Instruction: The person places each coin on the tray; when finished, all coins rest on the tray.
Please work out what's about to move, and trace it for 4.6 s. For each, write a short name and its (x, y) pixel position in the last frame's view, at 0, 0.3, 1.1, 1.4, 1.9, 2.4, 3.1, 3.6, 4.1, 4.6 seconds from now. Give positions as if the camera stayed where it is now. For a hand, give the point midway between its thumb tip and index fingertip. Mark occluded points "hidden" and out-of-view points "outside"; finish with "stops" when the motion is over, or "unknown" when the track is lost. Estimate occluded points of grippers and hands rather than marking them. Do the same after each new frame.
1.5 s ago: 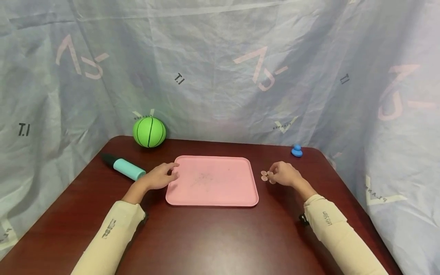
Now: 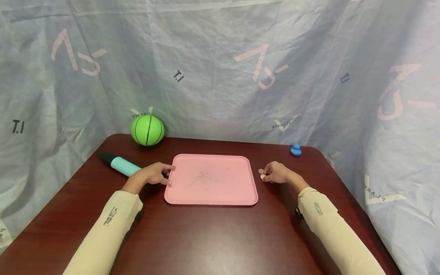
copper coin: (263, 176) (261, 176) (262, 176) (262, 176) (262, 176) (261, 176) (242, 164) (224, 162) (218, 164) (209, 165)
right hand: (266, 178) (265, 177) (265, 177) (265, 177) (264, 177) (265, 178) (244, 164) (227, 162) (219, 164) (211, 166)

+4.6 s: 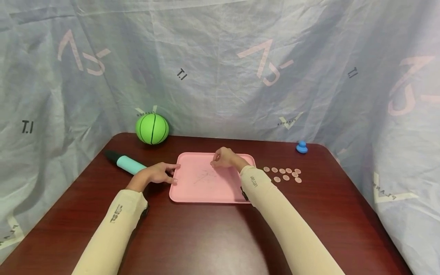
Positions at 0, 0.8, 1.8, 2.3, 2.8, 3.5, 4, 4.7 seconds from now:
copper coin: (213, 163) (197, 163) (192, 162) stops
right hand: (216, 164) (200, 164) (195, 162) (200, 164) (211, 165) (251, 162) (269, 166) (268, 169)

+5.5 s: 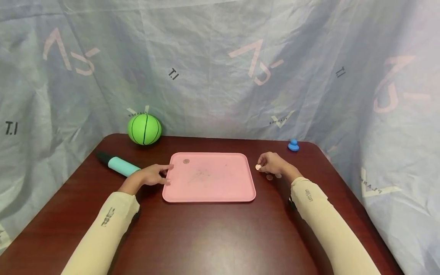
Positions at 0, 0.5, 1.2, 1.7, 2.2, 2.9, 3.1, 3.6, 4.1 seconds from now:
copper coin: (258, 167) (257, 167) (256, 168) (254, 167) (245, 158) (216, 159) (207, 161) (204, 163) (199, 163)
right hand: (261, 167) (259, 168) (259, 170) (257, 167) (246, 158) (219, 159) (211, 162) (206, 165) (201, 164)

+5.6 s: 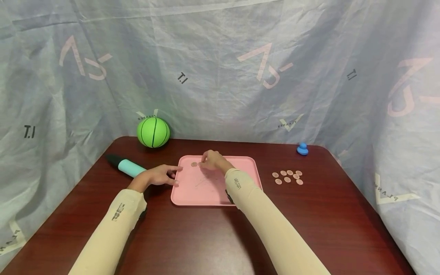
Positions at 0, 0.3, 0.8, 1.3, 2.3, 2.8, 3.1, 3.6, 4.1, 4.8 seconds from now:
right hand: (203, 164) (203, 164) (203, 165) (203, 165) (224, 164) (239, 166) (250, 167) (270, 169) (279, 173) (277, 176)

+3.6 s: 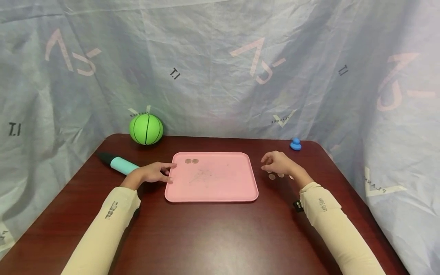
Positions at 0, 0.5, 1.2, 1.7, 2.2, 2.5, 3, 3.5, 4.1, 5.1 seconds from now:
copper coin: (269, 170) (269, 170) (268, 170) (268, 171) (267, 170) (267, 171) (267, 170) (268, 171) (260, 168) (237, 159)
right hand: (264, 165) (272, 169) (271, 171) (270, 173) (271, 172) (269, 172) (269, 172) (271, 173) (263, 170) (238, 159)

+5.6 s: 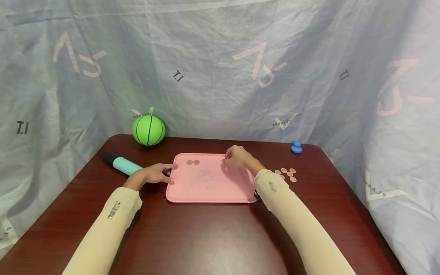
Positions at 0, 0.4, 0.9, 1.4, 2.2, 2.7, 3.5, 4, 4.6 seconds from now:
copper coin: (225, 161) (215, 161) (209, 163) (206, 162) stops
right hand: (226, 162) (217, 161) (211, 164) (208, 163) (206, 162) (207, 163) (224, 159) (245, 159) (267, 173)

